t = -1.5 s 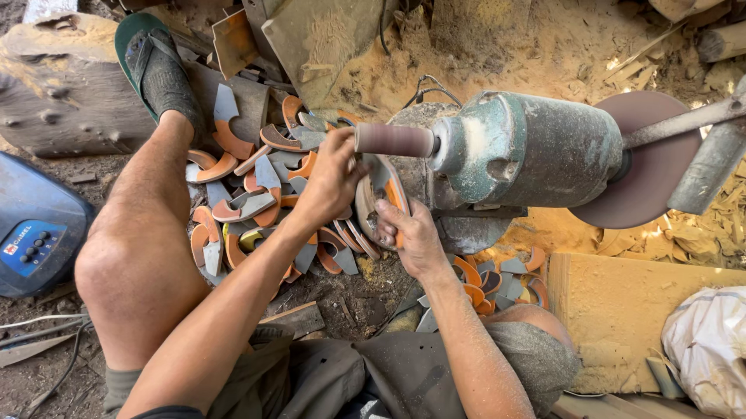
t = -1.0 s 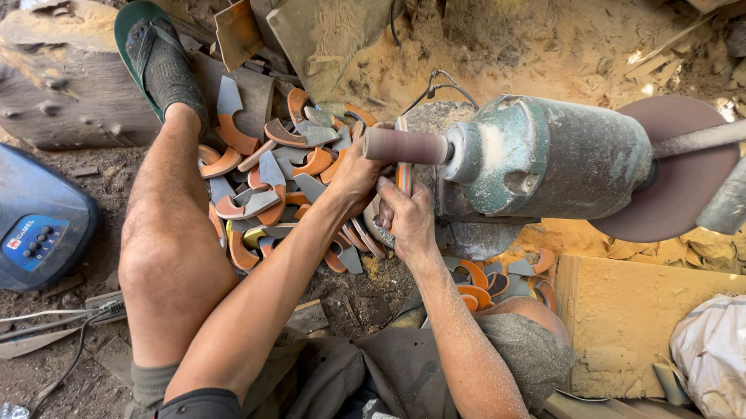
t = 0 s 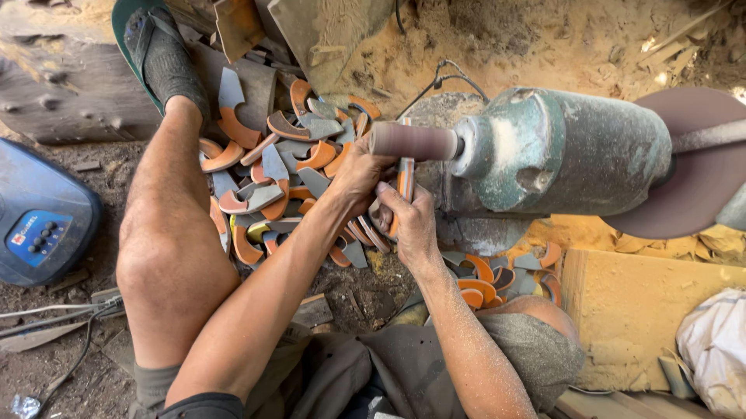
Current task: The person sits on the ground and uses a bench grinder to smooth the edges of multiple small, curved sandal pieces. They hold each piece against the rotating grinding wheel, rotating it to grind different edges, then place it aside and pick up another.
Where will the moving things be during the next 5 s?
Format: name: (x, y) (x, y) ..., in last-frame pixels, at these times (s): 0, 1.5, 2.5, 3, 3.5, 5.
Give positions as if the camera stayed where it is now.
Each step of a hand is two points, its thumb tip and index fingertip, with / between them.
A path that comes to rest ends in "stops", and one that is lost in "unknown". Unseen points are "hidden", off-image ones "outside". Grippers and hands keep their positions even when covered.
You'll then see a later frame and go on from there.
left hand: (406, 146)/(410, 135) (399, 175)/(415, 157) (400, 154)/(415, 149) (394, 148)/(399, 139) (395, 139)/(399, 115) (400, 113)/(410, 110)
right hand: (384, 185)/(384, 199) (383, 222)/(383, 241) (394, 209)/(395, 220) (383, 185)/(382, 192) (383, 174)/(384, 178) (416, 144)/(395, 149)

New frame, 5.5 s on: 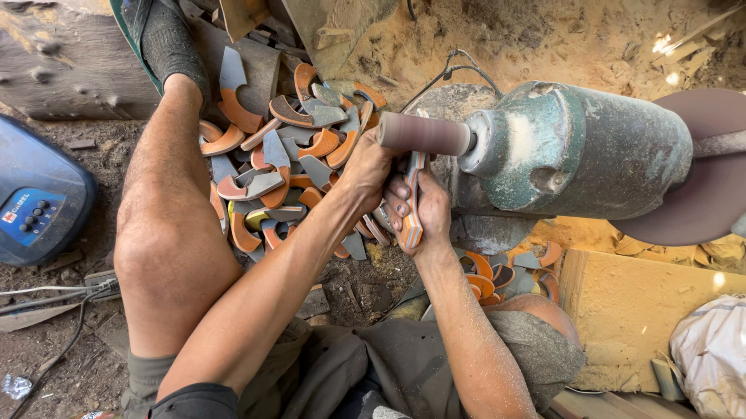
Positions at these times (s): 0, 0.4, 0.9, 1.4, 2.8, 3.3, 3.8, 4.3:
curved orange and grey piece: (414, 192) (414, 209) (414, 205) (423, 169) (414, 184) (412, 182) (418, 218) hidden
left hand: (416, 138)/(423, 140) (413, 158)/(429, 154) (406, 153)/(427, 143) (419, 110)/(444, 111) (411, 135)/(419, 115) (412, 132)/(416, 111) (413, 186)/(424, 166) (324, 221)/(334, 210)
right hand: (422, 165)/(407, 165) (424, 189)/(404, 191) (433, 186)/(415, 192) (435, 146)/(424, 146) (429, 162)/(405, 166) (428, 162)/(405, 170) (423, 213)/(404, 216) (474, 303)/(481, 293)

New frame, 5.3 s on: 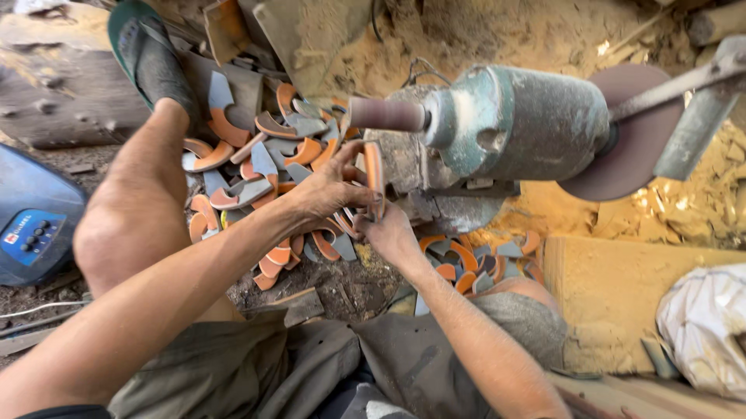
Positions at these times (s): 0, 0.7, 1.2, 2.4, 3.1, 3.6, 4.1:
curved orange and grey piece: (374, 180) (388, 167) (387, 166) (386, 138) (390, 179) (381, 174) (379, 167)
left hand: (374, 198)/(368, 147) (382, 145)/(394, 137) (380, 136)/(393, 133) (375, 100)/(381, 105) (386, 149)/(398, 142) (384, 146)/(391, 140) (375, 128)/(384, 130)
right hand: (358, 220)/(364, 220) (364, 190)/(364, 202) (365, 198)/(362, 200) (375, 176)/(376, 193) (366, 200)/(367, 200) (339, 191)/(343, 184) (357, 189)/(351, 200)

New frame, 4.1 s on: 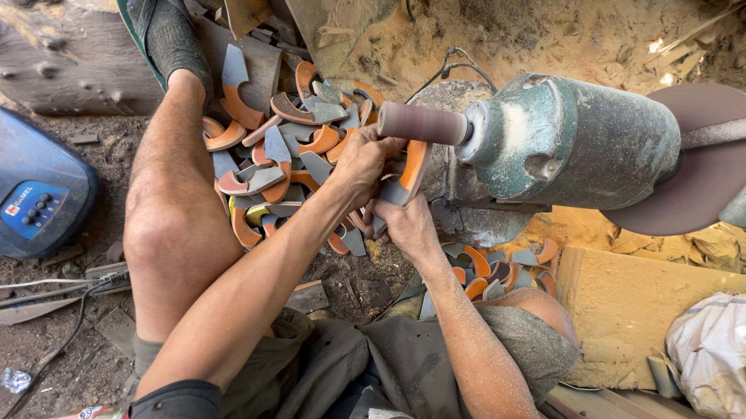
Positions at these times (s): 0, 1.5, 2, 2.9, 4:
curved orange and grey piece: (404, 180) (411, 193) (407, 181) (413, 135) (422, 195)
left hand: (403, 138)/(412, 139) (414, 162)/(420, 152) (410, 148)/(406, 160) (407, 85)/(416, 97) (405, 165)/(425, 145)
right hand: (380, 205)/(372, 215) (361, 217)/(361, 208) (355, 203)/(352, 181) (385, 163)/(380, 158) (435, 216)/(424, 213)

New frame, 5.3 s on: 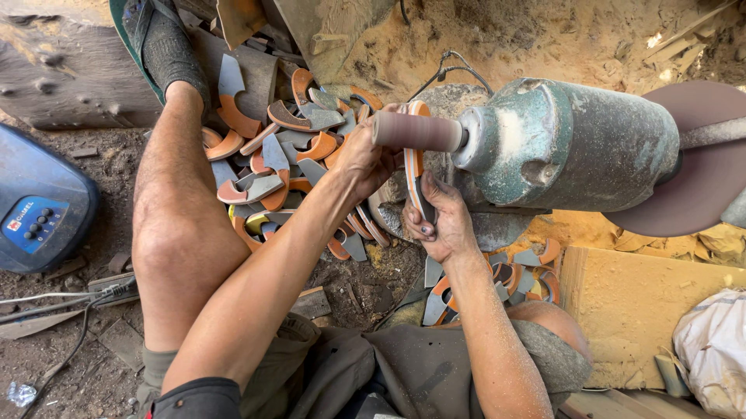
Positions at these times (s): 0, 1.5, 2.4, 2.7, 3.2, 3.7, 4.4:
curved orange and grey piece: (415, 166) (418, 205) (416, 159) (422, 141) (411, 187) (419, 214) (410, 197)
left hand: (400, 109)/(412, 111) (401, 176)/(420, 158) (404, 102)/(407, 111) (413, 81)/(412, 84) (409, 138)/(415, 133) (408, 189)/(425, 167) (403, 154)/(418, 148)
right hand: (433, 173)/(417, 197) (437, 218)/(417, 217) (421, 172)/(407, 187) (427, 149)/(412, 160) (418, 196)/(403, 215) (431, 232)/(399, 226) (426, 178)/(402, 187)

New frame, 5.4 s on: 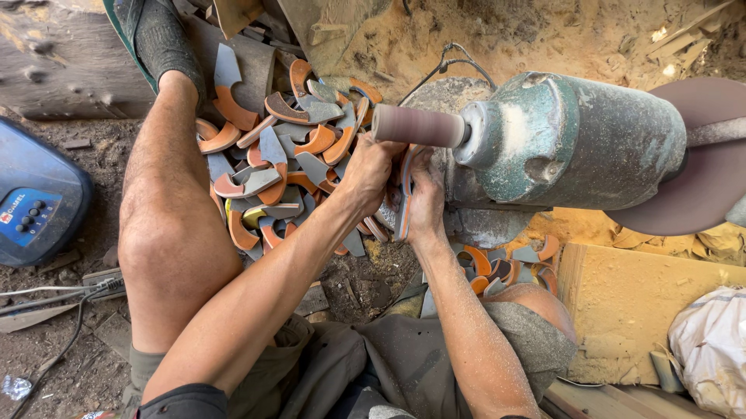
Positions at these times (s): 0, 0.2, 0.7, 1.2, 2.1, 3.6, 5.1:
curved orange and grey piece: (404, 190) (408, 194) (391, 173) (428, 108) (430, 107) (417, 180) (419, 189)
left hand: (406, 137)/(418, 140) (408, 140)/(424, 145) (386, 129)/(397, 115) (410, 114)/(416, 110) (409, 115)/(415, 114) (405, 151)/(417, 144) (394, 167)/(410, 159)
right hand: (425, 153)/(403, 170) (427, 167)/(403, 181) (374, 205)/(382, 214) (395, 157)/(389, 168) (397, 159)/(391, 166) (407, 198)/(422, 206) (431, 210)/(426, 210)

